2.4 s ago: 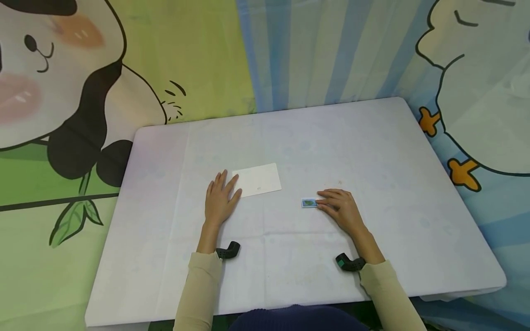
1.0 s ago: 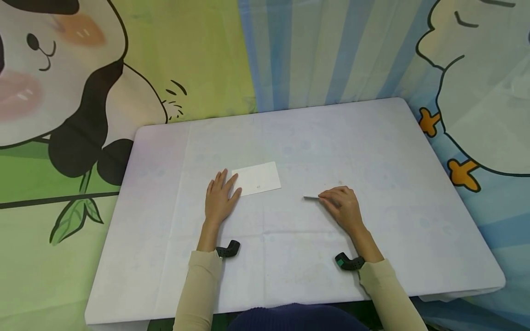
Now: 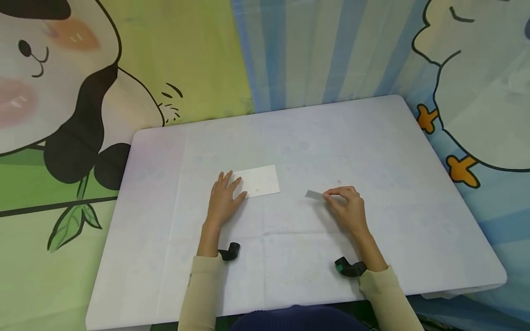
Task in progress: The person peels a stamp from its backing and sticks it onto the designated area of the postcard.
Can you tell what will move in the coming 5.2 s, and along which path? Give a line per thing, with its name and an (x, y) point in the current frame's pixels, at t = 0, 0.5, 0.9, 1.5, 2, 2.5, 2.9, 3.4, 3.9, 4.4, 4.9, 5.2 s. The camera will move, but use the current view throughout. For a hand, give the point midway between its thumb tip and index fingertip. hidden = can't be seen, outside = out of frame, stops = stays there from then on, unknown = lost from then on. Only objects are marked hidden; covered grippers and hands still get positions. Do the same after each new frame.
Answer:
blue and green picture stamp: (315, 195) (316, 195) (312, 200) (308, 205) (308, 206) (307, 204) (304, 203) (301, 203) (304, 203) (306, 205) (304, 206) (301, 205)
left hand: (241, 185) (285, 198) (301, 207) (299, 213) stops
right hand: (324, 195) (325, 194) (320, 197) (317, 201) (316, 202) (314, 200) (309, 202) (305, 206) (312, 199) (316, 201) (309, 202) (304, 202)

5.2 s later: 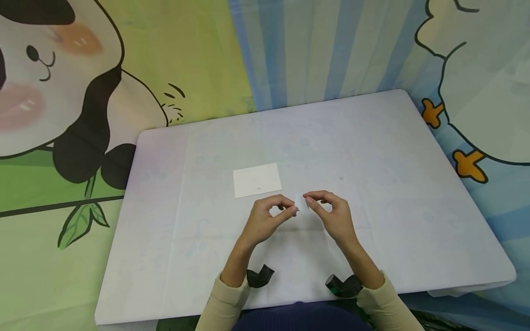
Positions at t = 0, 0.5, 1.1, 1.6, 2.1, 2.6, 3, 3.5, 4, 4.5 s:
translucent stamp backing film: hidden hidden hidden hidden hidden (306, 199) (312, 196) (319, 191) (322, 191) (335, 199)
right hand: (304, 199) (301, 204) (300, 207) (301, 206) (305, 204) (312, 198) (320, 195) (328, 192) (333, 191) (343, 196)

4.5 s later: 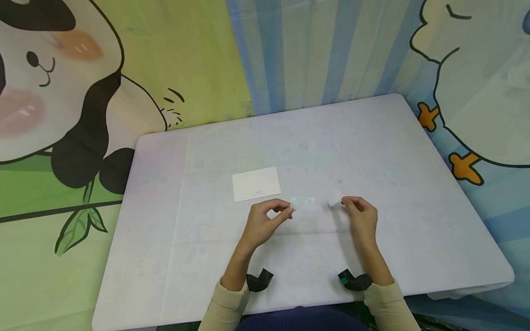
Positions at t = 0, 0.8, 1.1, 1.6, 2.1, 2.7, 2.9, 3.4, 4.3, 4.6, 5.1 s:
right hand: (342, 198) (341, 205) (337, 201) (318, 198) (314, 201) stops

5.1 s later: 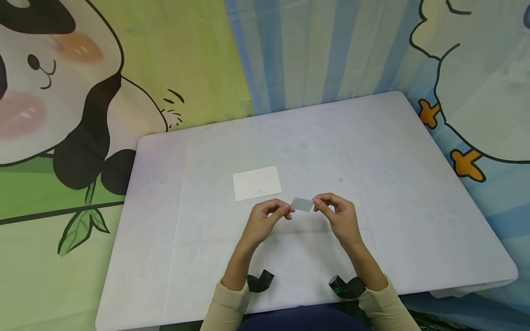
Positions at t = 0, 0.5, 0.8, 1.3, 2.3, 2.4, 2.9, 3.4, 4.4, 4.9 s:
left hand: (289, 211) (289, 210) (290, 209) (290, 208) (298, 213) (299, 213) (302, 214) (300, 214) (299, 211) (298, 207)

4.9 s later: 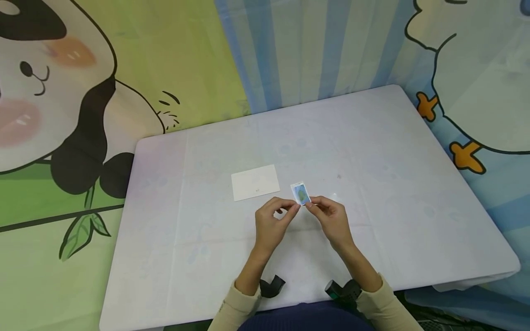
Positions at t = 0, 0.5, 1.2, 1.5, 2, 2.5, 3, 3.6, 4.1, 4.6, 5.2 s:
blue and green picture stamp: (301, 194) (293, 198) (288, 204) (283, 200) (272, 191) (265, 174) stops
left hand: (295, 206) (285, 206) (278, 201) (273, 196) (261, 187) (254, 172) stops
right hand: (303, 204) (300, 200) (297, 205) (292, 203) (281, 194) (274, 176) stops

